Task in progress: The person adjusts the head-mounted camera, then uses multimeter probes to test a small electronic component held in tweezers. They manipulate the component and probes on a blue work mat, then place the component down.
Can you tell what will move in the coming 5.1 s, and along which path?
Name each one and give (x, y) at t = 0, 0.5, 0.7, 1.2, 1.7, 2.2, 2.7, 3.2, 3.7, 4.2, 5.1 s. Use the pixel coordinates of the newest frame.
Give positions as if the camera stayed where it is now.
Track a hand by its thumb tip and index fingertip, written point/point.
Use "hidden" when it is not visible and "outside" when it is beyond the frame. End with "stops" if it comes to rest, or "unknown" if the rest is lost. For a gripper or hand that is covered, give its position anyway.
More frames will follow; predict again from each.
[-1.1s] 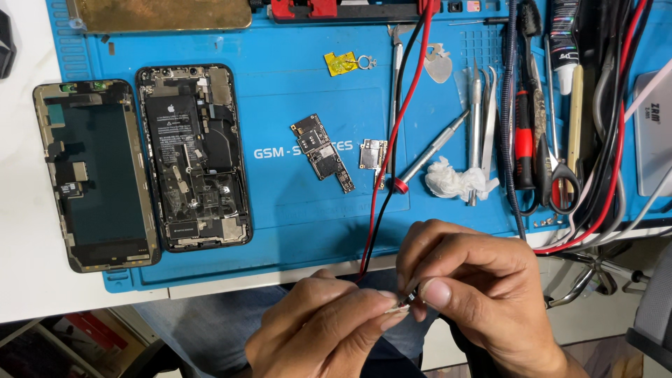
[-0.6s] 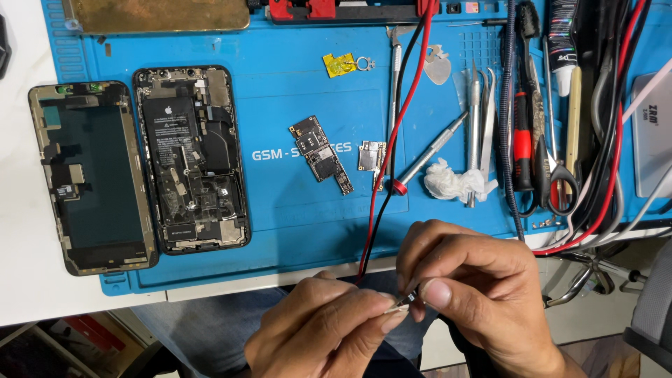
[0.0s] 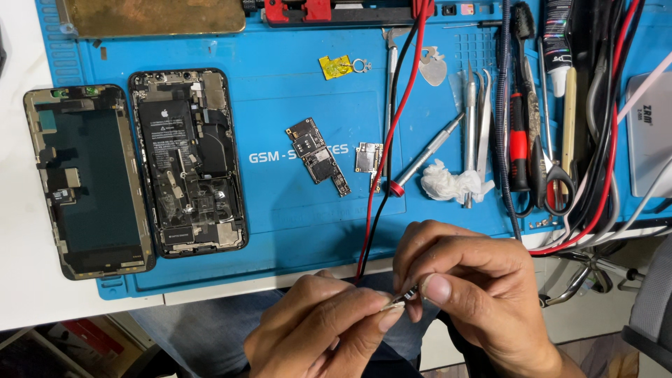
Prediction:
small black and silver flex connector: (407, 296) (406, 295) (406, 295) (406, 289) (403, 281) (394, 274) (373, 254) (344, 269) (331, 257) (327, 253) (333, 255)
left hand: (394, 300)/(379, 295) (398, 300)/(383, 296) (397, 301)/(385, 297) (400, 295)/(387, 293) (395, 298)/(387, 273) (392, 282)/(383, 278) (370, 267)/(365, 271) (339, 284)/(341, 278) (328, 274)/(327, 258) (323, 265)/(330, 262) (326, 271)/(331, 261)
right hand: (426, 280)/(409, 294) (424, 276)/(410, 297) (424, 276)/(413, 297) (424, 274)/(412, 287) (418, 264)/(410, 274) (405, 262)/(398, 270) (443, 233)/(425, 236) (546, 229)/(535, 228) (489, 252)/(482, 250) (498, 137)/(490, 125) (530, 152)/(521, 141)

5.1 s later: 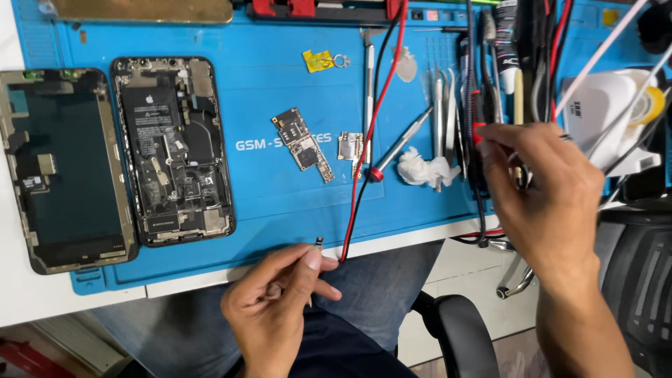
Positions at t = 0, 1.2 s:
silver screwdriver with red cap: (401, 143) (425, 132)
right hand: (489, 142)/(481, 132) (397, 187)/(392, 172)

